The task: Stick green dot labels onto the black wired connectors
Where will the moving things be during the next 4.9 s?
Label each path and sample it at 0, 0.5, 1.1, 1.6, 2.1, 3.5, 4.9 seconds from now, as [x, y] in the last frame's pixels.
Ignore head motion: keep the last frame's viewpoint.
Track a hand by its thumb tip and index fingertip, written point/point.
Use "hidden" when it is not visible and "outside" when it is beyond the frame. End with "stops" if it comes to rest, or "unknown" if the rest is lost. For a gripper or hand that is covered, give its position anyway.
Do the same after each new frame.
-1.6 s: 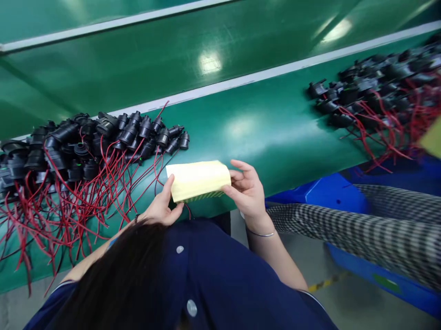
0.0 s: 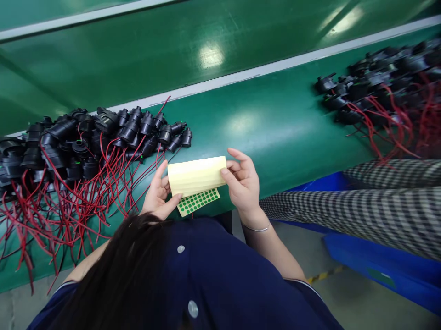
yellow sheet of green dot labels: [197, 183] [196, 183] [194, 184] [194, 186] [200, 184] [199, 185] [213, 192]
left hand: [183, 194]/[164, 161] [180, 194]/[164, 164] [180, 192]/[164, 160] [178, 189]/[162, 159] [184, 192]/[181, 170] [184, 189]/[183, 184] [183, 174]/[186, 158]
right hand: [221, 169]/[227, 150] [223, 168]/[230, 151] [221, 165]/[224, 152] [216, 170]/[219, 155] [211, 172]/[209, 165] [187, 187]/[184, 188] [205, 112]/[222, 65]

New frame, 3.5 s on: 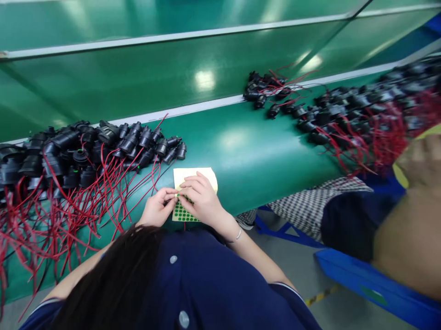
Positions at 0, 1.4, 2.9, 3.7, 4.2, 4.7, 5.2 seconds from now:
yellow sheet of green dot labels: [193, 193] [205, 198] stops
black connector with red wire: hidden [204, 121] [163, 184] [169, 185] stops
green dot label: hidden hidden [180, 181] [174, 188] [174, 188] hidden hidden
left hand: [178, 198]/[177, 193] [178, 183]/[181, 168] [178, 184]/[169, 178] [175, 189]/[172, 177] [176, 189]/[173, 177] [175, 189]/[175, 178] [175, 190]/[176, 180]
right hand: [181, 195]/[178, 197] [199, 128]/[213, 92] [182, 184]/[182, 185] [175, 189]/[178, 191] [175, 189]/[178, 191] stops

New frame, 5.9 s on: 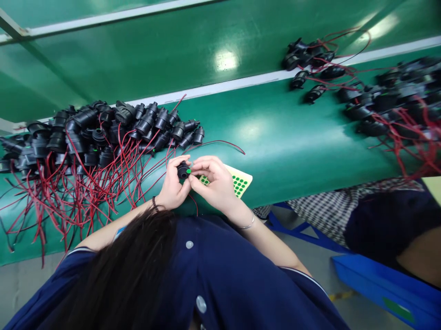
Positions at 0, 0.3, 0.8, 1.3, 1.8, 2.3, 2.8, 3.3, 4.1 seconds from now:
black connector with red wire: [183, 171] [182, 173] [184, 175] [185, 176] [183, 176] [182, 175] [184, 177] [187, 180] [202, 176]
left hand: [189, 177]/[189, 161] [191, 176]/[185, 163] [191, 177]/[186, 167] [192, 178]/[188, 169] [192, 178]/[185, 170] [193, 178]/[184, 168] [192, 179]/[187, 170] [190, 178]/[191, 172] [183, 169]/[183, 161]
right hand: [192, 176]/[192, 171] [194, 175]/[192, 175] [194, 175]/[190, 177] [194, 177]/[187, 179] [193, 178]/[190, 179] [191, 179]/[186, 177] [193, 178]/[190, 176] [195, 178]/[188, 180] [202, 184]/[209, 165]

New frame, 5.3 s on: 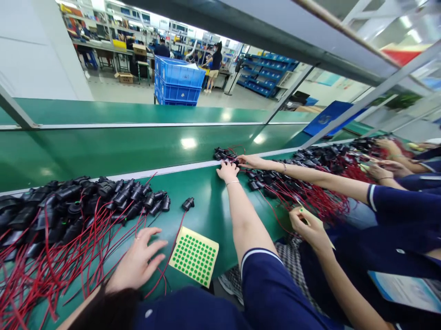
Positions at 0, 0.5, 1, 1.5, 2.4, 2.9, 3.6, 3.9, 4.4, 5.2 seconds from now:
yellow sheet of green dot labels: [194, 256] [194, 256] [194, 256] [191, 252] [191, 248] [192, 242] stops
black connector with red wire: hidden [200, 171] [177, 206] [166, 227] [173, 227] [171, 226] [165, 232] [163, 228] [163, 232] [164, 239]
green dot label: hidden hidden hidden hidden hidden hidden hidden [174, 232] [178, 231] [170, 241]
left hand: [159, 251]/[168, 245] [184, 220]/[192, 213] [174, 211]/[178, 201] [173, 235]/[166, 227] [180, 234]/[172, 226] [179, 232]/[170, 225] [173, 236]/[163, 228] [172, 235]/[162, 227] unknown
right hand: [219, 169]/[222, 163] [198, 178]/[198, 164] [187, 214]/[187, 190] [185, 246]/[186, 225] [185, 236]/[184, 231] [185, 234]/[185, 237] [176, 236]/[176, 238] [176, 234]/[177, 234] [177, 232]/[180, 236] [169, 242]/[172, 246]

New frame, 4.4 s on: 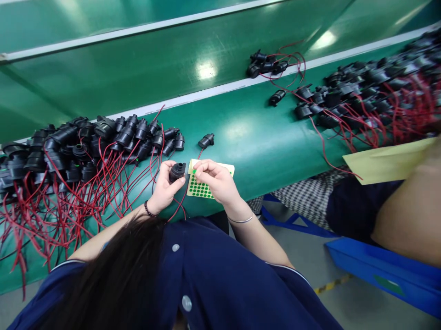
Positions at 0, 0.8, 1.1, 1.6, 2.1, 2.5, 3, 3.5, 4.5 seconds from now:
black connector with red wire: [176, 174] [178, 180] [180, 181] [179, 182] [179, 182] [178, 181] [180, 182] [180, 183] [176, 184]
green dot label: [194, 171] [185, 181] [186, 182] [185, 181] [185, 180] [184, 179] [186, 181] [184, 182] [181, 184]
right hand: [193, 172]/[197, 176] [184, 183]/[189, 185] [186, 184]/[189, 186] [185, 184]/[187, 179] [183, 185]/[186, 178] [184, 184]/[185, 175] [190, 181]/[188, 184] [190, 182]/[188, 186] [187, 187]/[180, 186]

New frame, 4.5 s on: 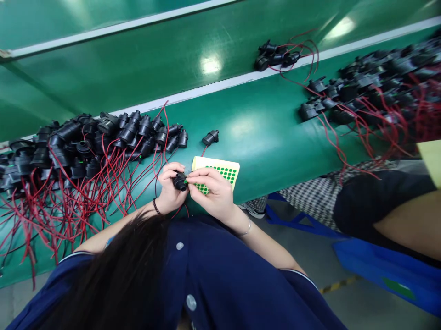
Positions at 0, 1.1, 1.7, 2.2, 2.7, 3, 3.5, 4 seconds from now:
black connector with red wire: [180, 182] [184, 186] [184, 186] [180, 182] [167, 165] [153, 152] [163, 169] [173, 166]
green dot label: [185, 182] hidden hidden [185, 186] [169, 162] hidden hidden hidden
left hand: [189, 182]/[177, 178] [187, 183]/[185, 185] [187, 183]/[185, 184] [186, 182]/[180, 177] [179, 168]/[167, 160] [162, 153]/[157, 152] [175, 178]/[168, 169] [165, 177]/[160, 160]
right hand: [191, 184]/[184, 183] [192, 185]/[190, 189] [192, 185]/[188, 188] [191, 184]/[183, 181] [193, 176]/[186, 166] [190, 176]/[184, 168] [163, 198]/[159, 163] [170, 176]/[165, 153]

